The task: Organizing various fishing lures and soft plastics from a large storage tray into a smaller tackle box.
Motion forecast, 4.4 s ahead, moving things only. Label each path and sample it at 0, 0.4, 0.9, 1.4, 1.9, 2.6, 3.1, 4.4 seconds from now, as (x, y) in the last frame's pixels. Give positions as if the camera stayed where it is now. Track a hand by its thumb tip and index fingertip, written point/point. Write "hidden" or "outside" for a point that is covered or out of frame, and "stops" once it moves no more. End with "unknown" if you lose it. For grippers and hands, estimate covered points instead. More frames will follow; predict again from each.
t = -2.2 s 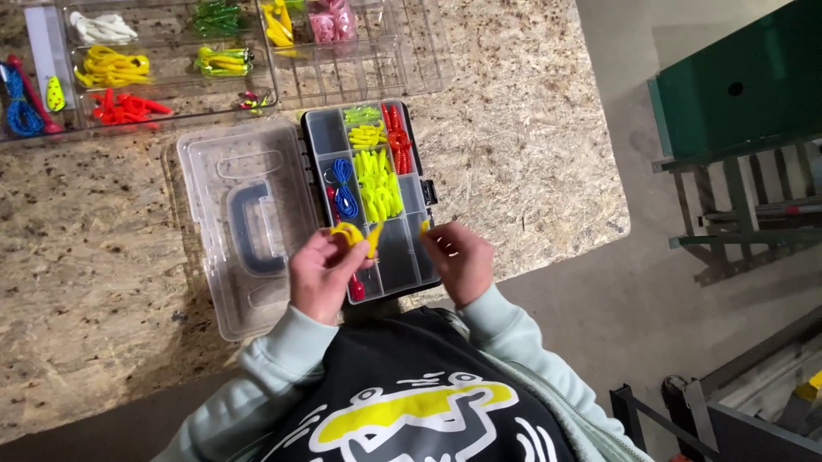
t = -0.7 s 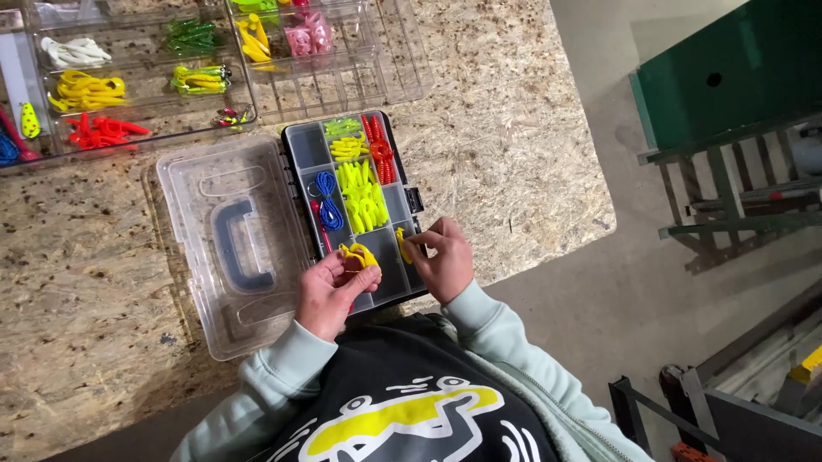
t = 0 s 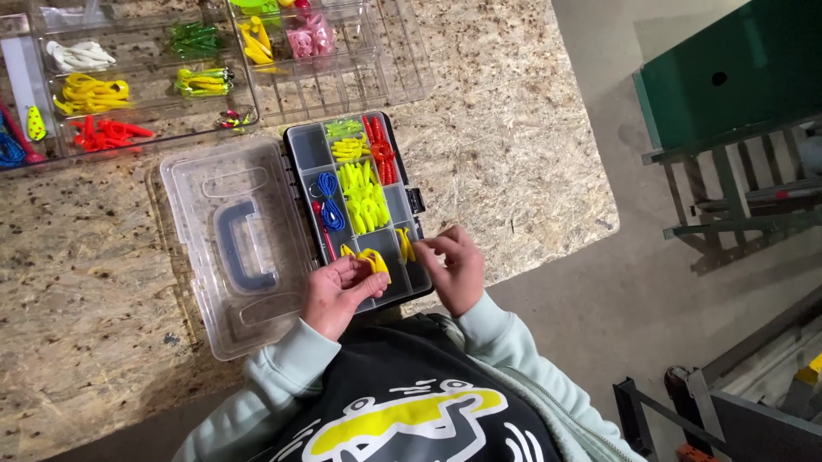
bunch of yellow soft lures: (372, 261) (373, 268) (367, 252) (378, 259) (403, 258) (407, 240) stops
left hand: (392, 272)/(383, 269) (399, 282)/(388, 271) (378, 269)/(365, 248) (378, 264)/(370, 250) (398, 270)/(395, 261) (366, 259)/(368, 247) (321, 193)/(322, 188) (271, 35)/(261, 38)
right hand: (416, 244)/(418, 245) (396, 264)/(401, 258) (411, 245)/(423, 243) (438, 230)/(435, 226) (397, 266)/(401, 262) (406, 248)/(412, 240) (410, 244)/(410, 238) (440, 235)/(437, 226)

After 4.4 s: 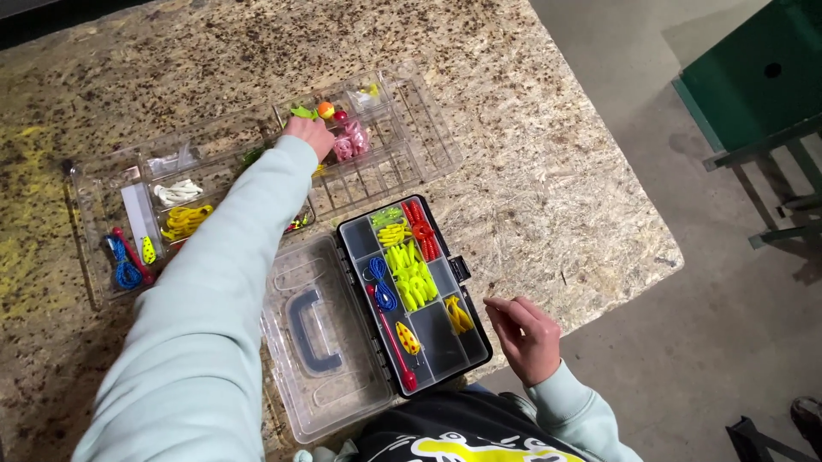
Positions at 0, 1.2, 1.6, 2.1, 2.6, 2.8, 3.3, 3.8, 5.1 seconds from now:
bunch of yellow soft lures: hidden (298, 144) (397, 285) (428, 326) (425, 340) (427, 341) (442, 352) (458, 372) (432, 364)
left hand: (317, 143)/(310, 147) (300, 144)/(291, 138) (397, 279)/(389, 267) (428, 322)/(417, 310) (423, 335)/(409, 325) (425, 337)/(412, 327) (440, 343)/(428, 334) (461, 358)/(448, 346) (432, 350)/(428, 334)
right hand: (489, 311)/(485, 303) (481, 316)/(473, 304) (457, 292)/(454, 271) (473, 321)/(482, 318) (474, 341)/(479, 340) (473, 346)/(478, 347) (479, 346)/(472, 341) (466, 363)/(464, 348) (477, 353)/(477, 353)

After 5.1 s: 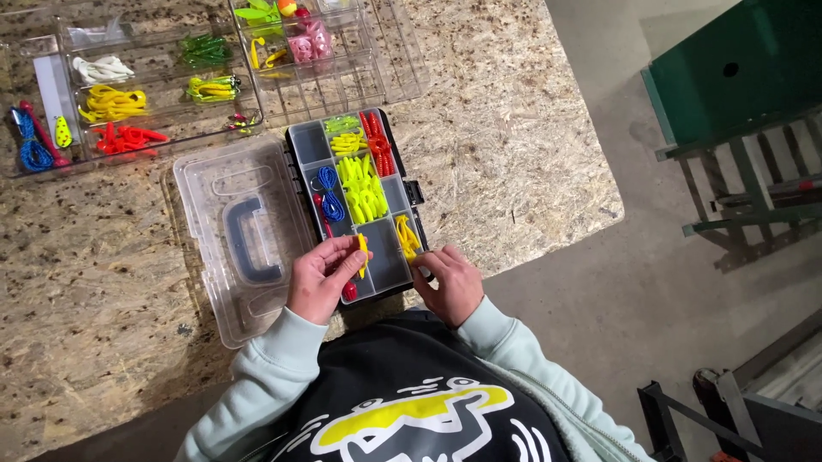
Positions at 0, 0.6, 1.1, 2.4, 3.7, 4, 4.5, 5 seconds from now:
bunch of yellow soft lures: (362, 254) (410, 270) (416, 254) hidden hidden hidden hidden hidden
yellow curly-tail soft lure: (274, 58) (274, 58) (274, 58) (272, 45) (423, 244) (419, 243) hidden hidden
left hand: (367, 253)/(366, 240) (397, 277)/(394, 262) (335, 225)/(331, 212) (272, 53)/(239, 30) (407, 242)/(403, 241) (401, 231)/(398, 232) (244, 76)/(243, 76) (281, 83)/(287, 71)
right hand: (415, 268)/(414, 267) (416, 274)/(416, 268) (422, 262)/(428, 267) (451, 251)/(450, 257) (429, 268)/(427, 260) (429, 268)/(422, 261) (447, 258)/(443, 249) (433, 259)/(431, 249)

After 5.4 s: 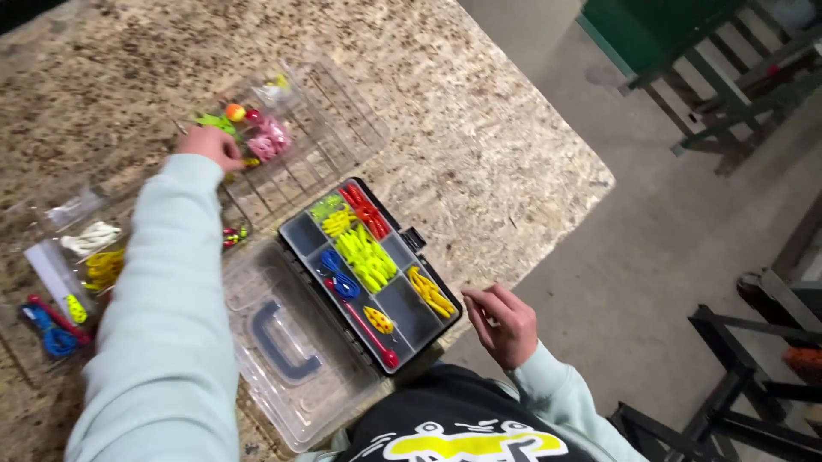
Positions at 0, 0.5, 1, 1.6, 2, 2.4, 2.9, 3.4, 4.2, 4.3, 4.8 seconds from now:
yellow curly-tail soft lure: (252, 162) (406, 279) (438, 298) (435, 290) hidden hidden hidden hidden hidden hidden hidden
yellow curly-tail soft lure: (228, 172) (228, 172) (228, 172) (228, 172) (228, 172) (236, 169) (244, 165) (253, 162) (425, 292) stops
left hand: (241, 161)/(239, 157) (399, 280)/(396, 271) (422, 282)/(416, 280) (413, 279)/(413, 272) (230, 201)/(227, 208) (221, 168)/(213, 164) (204, 148)/(211, 154) (252, 177)/(249, 174) (425, 285)/(412, 280) stops
right hand: (467, 296)/(461, 294) (475, 293)/(470, 291) (435, 305)/(438, 293) (435, 296)/(442, 296) (442, 297)/(436, 293) (455, 298)/(447, 295) (457, 304)/(448, 299) (453, 303)/(447, 292) (435, 307)/(433, 300) stops

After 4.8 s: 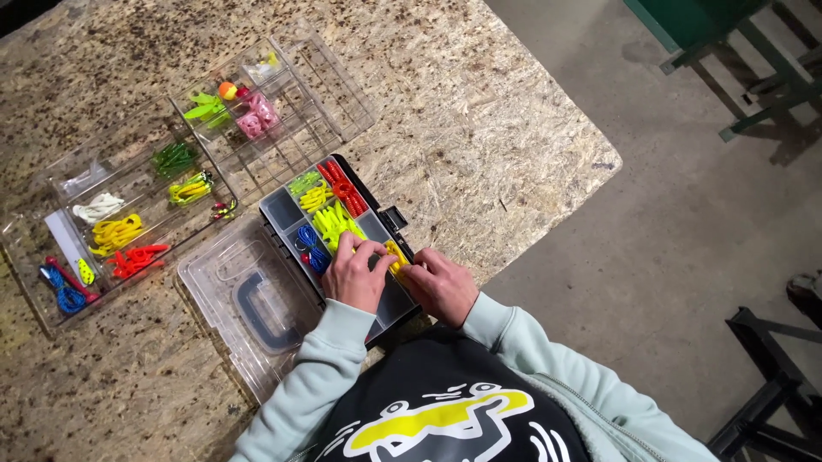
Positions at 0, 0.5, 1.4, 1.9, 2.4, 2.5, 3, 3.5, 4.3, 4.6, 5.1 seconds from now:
bunch of pink soft lures: (257, 117) (257, 117) (257, 117) (257, 117) (257, 117) (257, 117) (251, 115) (241, 109) (237, 106) (237, 106) (273, 114)
left hand: (395, 256)/(383, 255) (385, 259)/(376, 257) (263, 299)/(259, 297) (220, 198)/(218, 197) (264, 119)/(244, 117) (263, 129)/(246, 120) (251, 109)/(242, 105) (222, 93)/(218, 86) (213, 87)/(206, 77) (210, 87)/(202, 78) (268, 112)/(262, 105)
right hand: (405, 277)/(405, 271) (415, 267)/(406, 263) (394, 266)/(385, 263) (409, 253)/(402, 246) (415, 249)/(412, 240) (413, 247)/(409, 240) (405, 243)/(402, 237) (407, 246)/(402, 240) (409, 246)/(404, 241) (407, 247)/(402, 243) (416, 247)/(409, 246)

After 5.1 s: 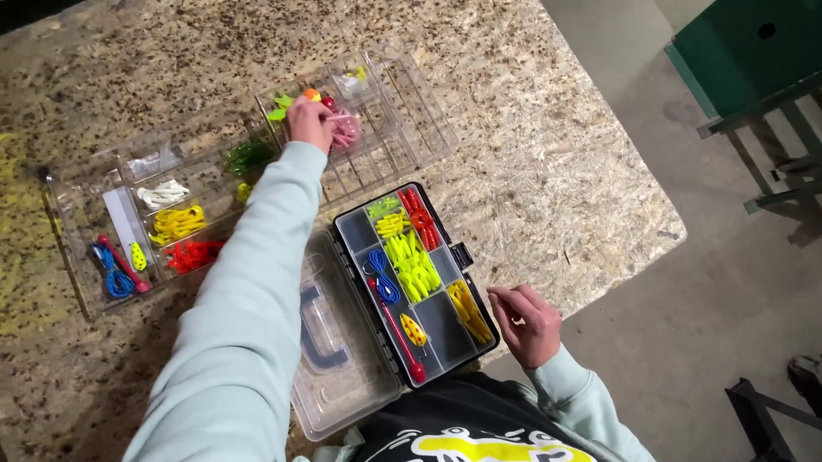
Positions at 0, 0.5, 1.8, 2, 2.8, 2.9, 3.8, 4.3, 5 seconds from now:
bunch of pink soft lures: (343, 126) (342, 127) (338, 128) (338, 128) (338, 128) (338, 128) (339, 126) (322, 123) (375, 272)
lime green soft lure: (280, 109) (280, 109) (279, 87) (276, 87) (295, 109) stops
left hand: (337, 122)/(334, 114) (336, 125)/(336, 122) (277, 96)/(265, 89) (271, 97)/(262, 89) (284, 95)/(285, 101) (291, 93)/(291, 92) (328, 126)/(329, 121) (317, 117)/(307, 113) (370, 274)/(368, 267)
right hand: (493, 297)/(486, 294) (490, 294)/(485, 285) (489, 293)/(484, 285) (488, 294)/(483, 287) (491, 293)/(487, 285) (491, 293)/(486, 286) (494, 295)/(491, 290) (485, 292)/(480, 288) (425, 288)/(419, 275)

